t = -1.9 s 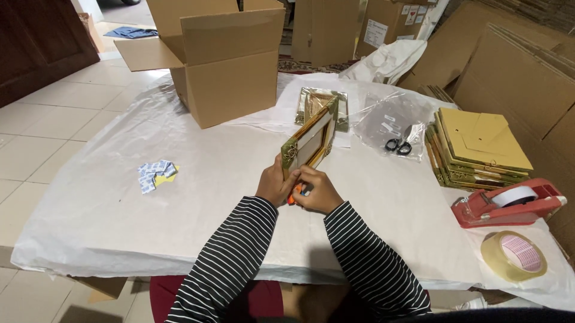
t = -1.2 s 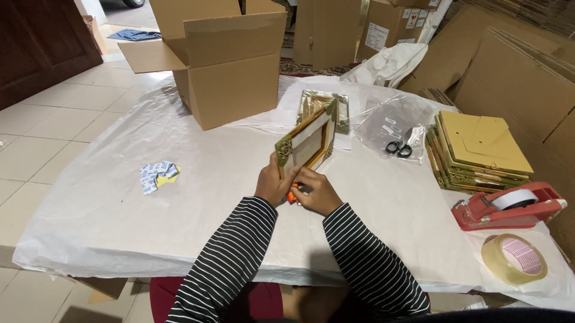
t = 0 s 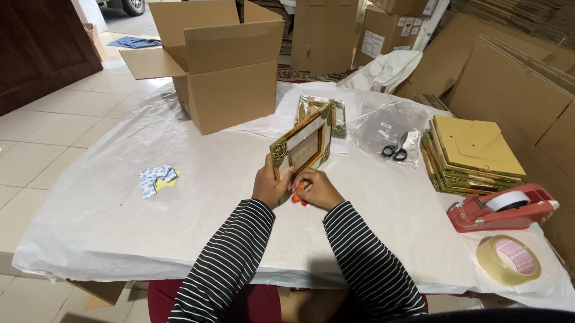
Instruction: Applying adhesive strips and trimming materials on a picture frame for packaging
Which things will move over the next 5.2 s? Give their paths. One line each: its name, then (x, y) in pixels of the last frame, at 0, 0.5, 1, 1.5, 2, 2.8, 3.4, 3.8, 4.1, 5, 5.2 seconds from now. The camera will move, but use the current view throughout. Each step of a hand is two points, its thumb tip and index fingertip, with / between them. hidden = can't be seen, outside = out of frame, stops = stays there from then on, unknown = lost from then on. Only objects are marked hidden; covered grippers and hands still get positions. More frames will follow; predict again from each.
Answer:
small multicolored cloth: (299, 193) (316, 174) (304, 185) (327, 159) (330, 156) (329, 157) (325, 157) (329, 160) (340, 157) stops
right hand: (298, 190)/(297, 186) (313, 176)/(313, 170) (302, 184)/(300, 179) (325, 162)/(327, 156) (319, 166)/(326, 151) (316, 167)/(320, 159) (320, 163)/(325, 152) (328, 165)/(333, 153) (335, 161)/(338, 154) stops

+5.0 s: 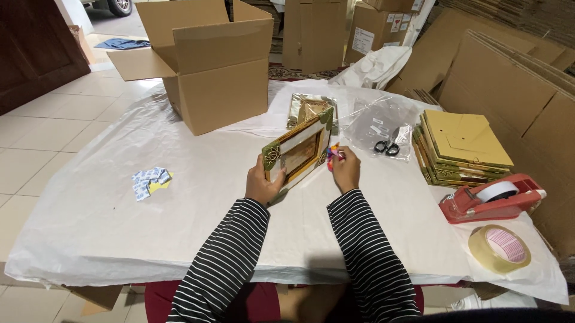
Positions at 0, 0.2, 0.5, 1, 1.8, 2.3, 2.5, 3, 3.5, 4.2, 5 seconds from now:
green and gold picture frame: (299, 153) (299, 153) (301, 153) (305, 150) (313, 153) (314, 153) (314, 154) (314, 152) (315, 153) (314, 152) (311, 150)
small multicolored cloth: (333, 156) (331, 157) (328, 157) (300, 166) (287, 174) (298, 171) (298, 170) (297, 169) stops
left hand: (281, 170)/(272, 158) (283, 171)/(273, 158) (282, 172)/(273, 159) (284, 174)/(277, 158) (288, 183)/(286, 160) (290, 180)/(285, 161) (291, 180)/(285, 161) (291, 179)/(285, 161) (291, 180)/(285, 161) (290, 179)/(284, 159) (288, 175)/(280, 157)
right hand: (333, 158)/(332, 152) (331, 158)/(332, 154) (329, 158)/(330, 153) (301, 168)/(300, 168) (291, 179)/(292, 175) (295, 174)/(295, 174) (295, 174)/(294, 171) (297, 173)/(295, 170) stops

